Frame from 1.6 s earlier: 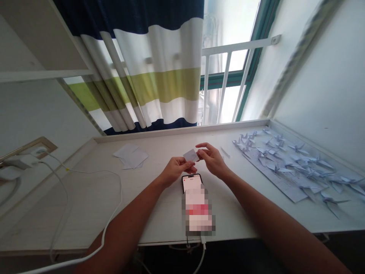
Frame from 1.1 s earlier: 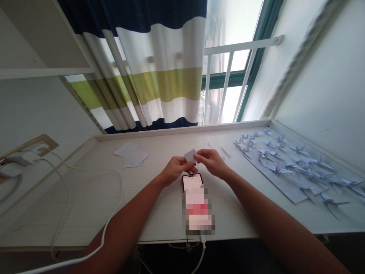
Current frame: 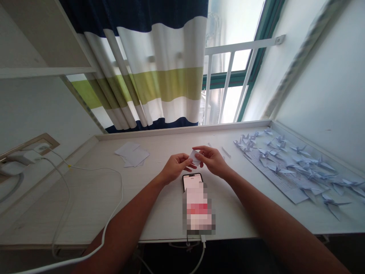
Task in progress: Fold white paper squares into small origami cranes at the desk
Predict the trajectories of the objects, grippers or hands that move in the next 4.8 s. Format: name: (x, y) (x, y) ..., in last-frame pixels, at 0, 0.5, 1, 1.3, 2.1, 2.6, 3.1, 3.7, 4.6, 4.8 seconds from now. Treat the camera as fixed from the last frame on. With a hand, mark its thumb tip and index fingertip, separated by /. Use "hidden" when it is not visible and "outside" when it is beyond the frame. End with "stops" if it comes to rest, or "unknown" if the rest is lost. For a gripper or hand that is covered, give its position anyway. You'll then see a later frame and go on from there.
right hand: (194, 155)/(191, 149) (195, 155)/(194, 155) (196, 155)/(195, 158) (196, 155)/(197, 160) (196, 155)/(196, 147) (196, 155)/(197, 155) (198, 153)/(199, 155) (196, 152)/(196, 152) (196, 154)/(196, 153) (193, 155)/(193, 156)

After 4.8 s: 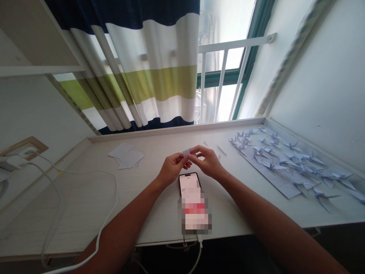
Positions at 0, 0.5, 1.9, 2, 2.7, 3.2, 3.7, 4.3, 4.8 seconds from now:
left hand: (190, 157)/(191, 159) (189, 158)/(193, 159) (191, 160)/(191, 159) (190, 158)/(190, 157) (193, 160)/(193, 161) (194, 161)/(194, 163) (193, 160)/(194, 161) (196, 163)/(196, 164) (191, 158)/(192, 158)
right hand: (188, 155)/(189, 155) (189, 152)/(190, 153) (194, 149)/(192, 147) (195, 148)/(192, 145) (188, 155)/(189, 146) (188, 155)/(188, 148) (187, 155)/(187, 149) (188, 156)/(188, 151) (188, 152)/(186, 155)

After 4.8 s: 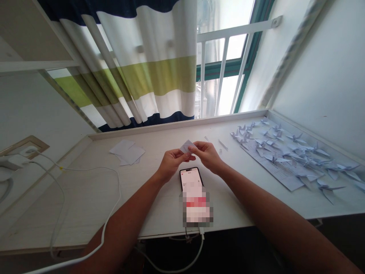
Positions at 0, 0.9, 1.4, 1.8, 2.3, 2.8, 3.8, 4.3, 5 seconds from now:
left hand: (192, 153)/(193, 152) (187, 150)/(182, 140) (184, 148)/(181, 140) (184, 148)/(178, 140) (184, 148)/(182, 142) (186, 149)/(178, 143) (189, 153)/(186, 145) (192, 155)/(191, 153) (191, 154)/(191, 153)
right hand: (188, 147)/(187, 150) (186, 150)/(187, 154) (185, 149)/(187, 155) (182, 152)/(185, 159) (181, 154)/(186, 162) (186, 151)/(184, 145) (188, 150)/(188, 152) (188, 148)/(189, 148) (187, 148)/(188, 147)

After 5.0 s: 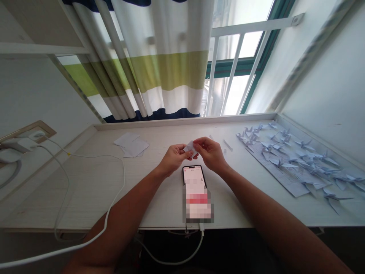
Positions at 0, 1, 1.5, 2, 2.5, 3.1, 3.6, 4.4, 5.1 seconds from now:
left hand: (197, 151)/(196, 150) (199, 155)/(197, 155) (199, 155)/(199, 155) (197, 152)/(197, 150) (192, 145)/(195, 150) (192, 146)/(195, 151) (194, 148)/(195, 151) (197, 151)/(196, 151) (193, 149)/(193, 147)

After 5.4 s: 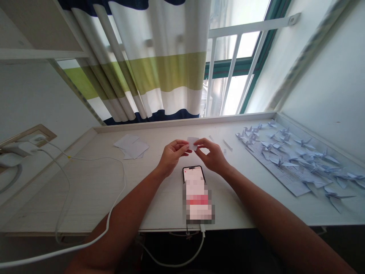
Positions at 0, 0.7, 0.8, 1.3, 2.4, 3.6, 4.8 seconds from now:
left hand: (189, 146)/(188, 143) (190, 147)/(186, 144) (191, 147)/(188, 145) (195, 149)/(193, 147) (195, 151)/(194, 147) (197, 153)/(196, 150) (194, 151)/(192, 155)

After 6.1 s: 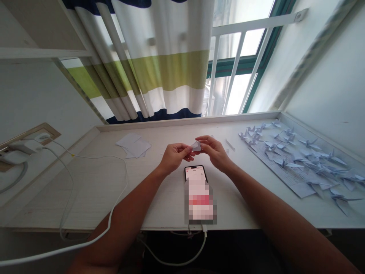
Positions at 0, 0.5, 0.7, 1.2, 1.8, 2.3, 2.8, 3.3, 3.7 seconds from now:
right hand: (198, 143)/(196, 140) (196, 144)/(195, 140) (197, 143)/(195, 142) (199, 140)/(196, 142) (195, 146)/(196, 145) (194, 146)/(195, 146) (194, 148)/(197, 144) (194, 146)/(196, 140) (192, 148)/(193, 150)

